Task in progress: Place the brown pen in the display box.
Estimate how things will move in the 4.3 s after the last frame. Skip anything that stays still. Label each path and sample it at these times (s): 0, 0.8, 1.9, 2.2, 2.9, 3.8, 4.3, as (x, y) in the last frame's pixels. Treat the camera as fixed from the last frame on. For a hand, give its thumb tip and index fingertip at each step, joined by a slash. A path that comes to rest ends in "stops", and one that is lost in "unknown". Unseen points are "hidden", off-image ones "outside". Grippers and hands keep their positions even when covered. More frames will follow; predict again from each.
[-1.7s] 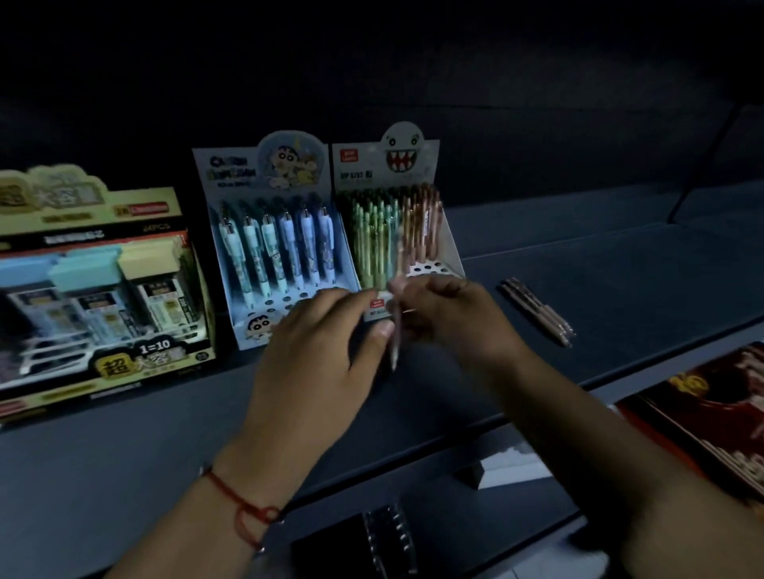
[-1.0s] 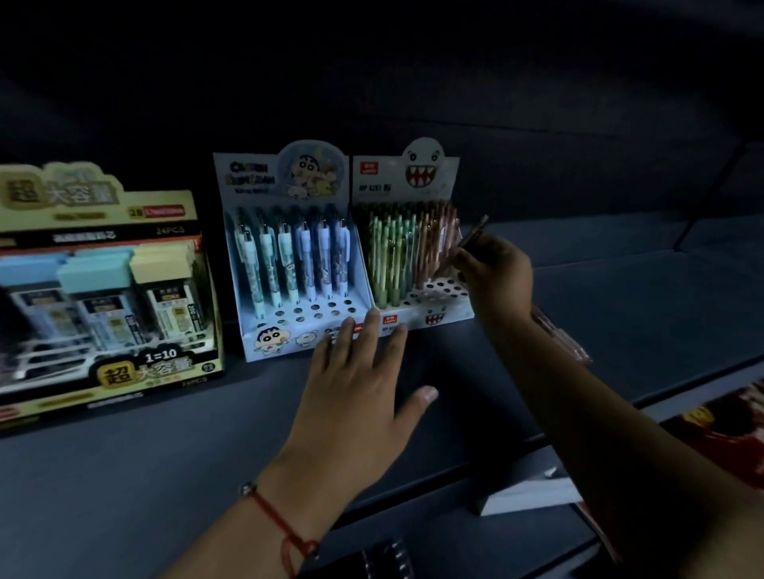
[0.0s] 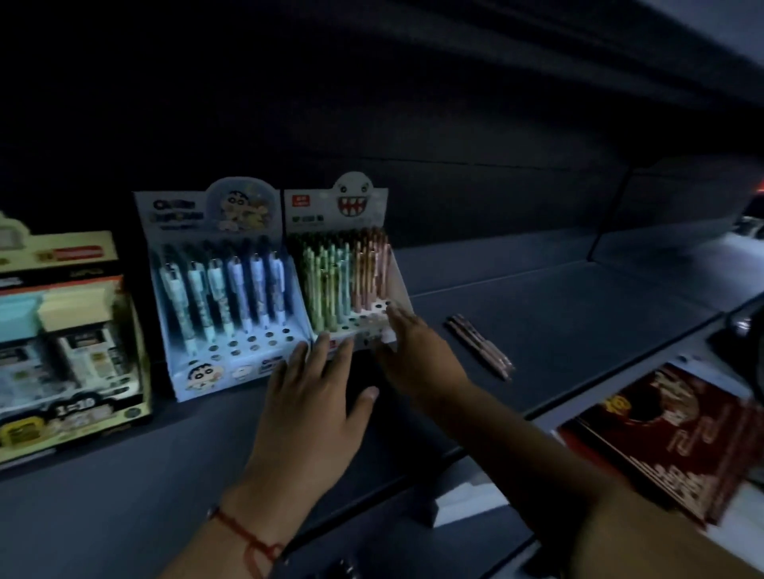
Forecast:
pinkish-brown pen: (486, 343) (491, 335) (429, 385) (395, 368) (440, 344) (391, 278) (380, 277)
pinkish-brown pen: (481, 346) (485, 338) (426, 390) (386, 377) (378, 405) (320, 368) (321, 366)
pinkish-brown pen: (476, 350) (476, 342) (410, 407) (365, 395) (361, 419) (309, 385) (309, 389)
left hand: (374, 378)/(347, 322) (442, 388)/(417, 334) (404, 330)/(406, 365) (371, 324)/(384, 353) (369, 349)/(386, 368) (335, 329)/(351, 331) (340, 331)/(354, 333)
right hand: (374, 341)/(386, 309) (472, 350)/(489, 336) (402, 382)/(375, 404) (427, 333)/(409, 377) (442, 317)/(444, 322) (395, 269)/(396, 271) (385, 270)/(382, 283)

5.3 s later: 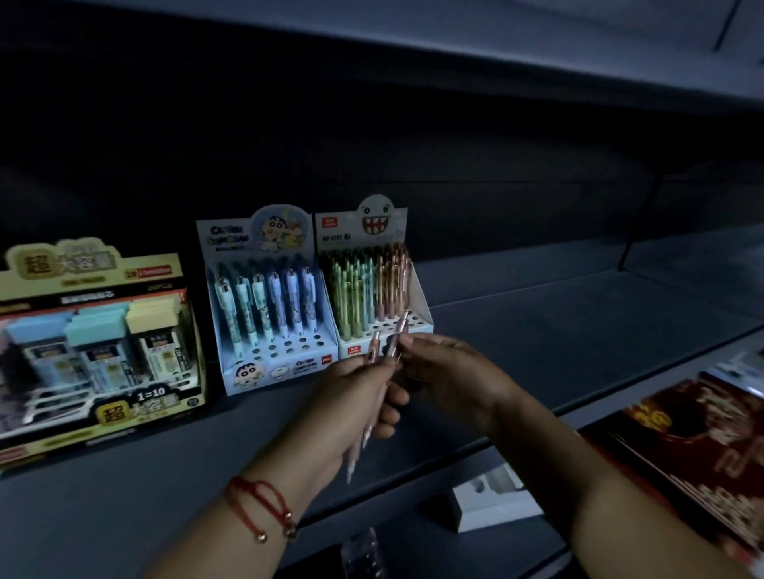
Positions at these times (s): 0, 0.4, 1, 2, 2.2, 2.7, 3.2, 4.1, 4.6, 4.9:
pinkish-brown pen: (384, 377) (420, 344) (457, 312) (423, 280) (419, 281) (417, 289) (409, 288) hidden hidden hidden
pinkish-brown pen: (363, 408) (351, 395) (353, 350) (351, 336) (349, 336) (349, 336) (355, 337) (377, 348) (443, 319) (446, 303)
left hand: (393, 356)/(405, 366) (373, 346)/(389, 352) (367, 333)/(373, 329) (358, 327)/(362, 321) (356, 325)/(362, 320) (357, 326)/(361, 321) (364, 327)/(368, 321) (372, 346)/(380, 324) (402, 391)/(386, 328) (405, 411)/(380, 337)
right hand: (396, 342)/(383, 350) (440, 315)/(432, 319) (484, 303)/(474, 300) (435, 264)/(434, 263) (429, 265)/(429, 266) (426, 276)/(423, 286) (414, 277)/(409, 290) (382, 343)/(368, 353) (463, 299)/(459, 305) (464, 287)/(462, 288)

